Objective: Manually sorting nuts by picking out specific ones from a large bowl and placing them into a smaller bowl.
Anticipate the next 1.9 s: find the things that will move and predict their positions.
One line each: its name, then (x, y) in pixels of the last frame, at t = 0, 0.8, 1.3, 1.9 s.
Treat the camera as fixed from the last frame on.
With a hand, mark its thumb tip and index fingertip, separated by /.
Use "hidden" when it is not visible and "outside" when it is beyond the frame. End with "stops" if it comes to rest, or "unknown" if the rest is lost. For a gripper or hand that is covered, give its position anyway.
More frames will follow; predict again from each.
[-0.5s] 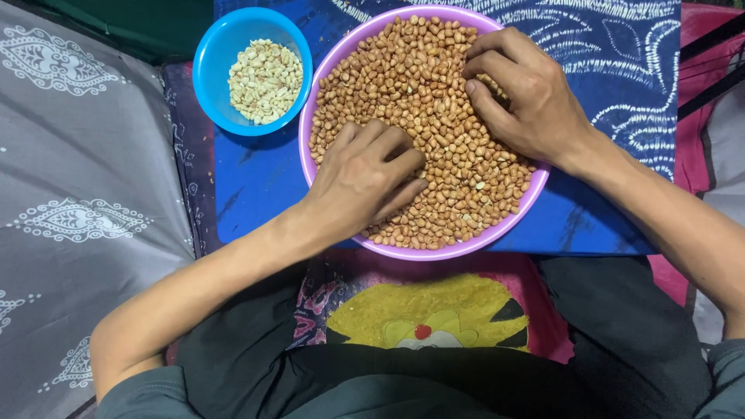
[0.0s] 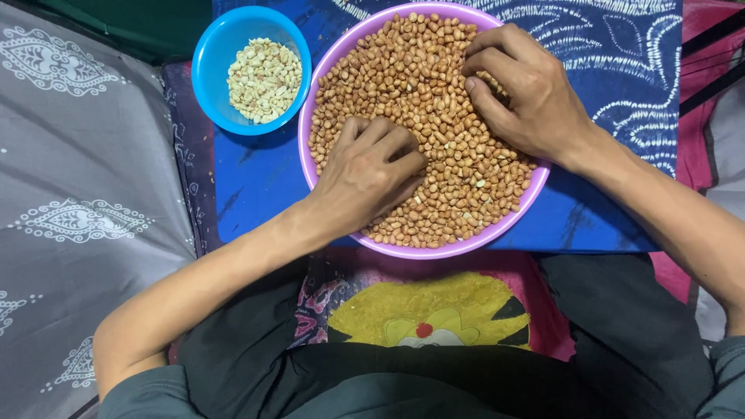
left hand: (422, 173)/(418, 162) (426, 199)/(427, 179) (418, 176)/(423, 155) (377, 140)/(387, 127)
right hand: (472, 81)/(468, 73) (501, 189)/(516, 180) (473, 185)/(477, 179) (470, 143)/(450, 135)

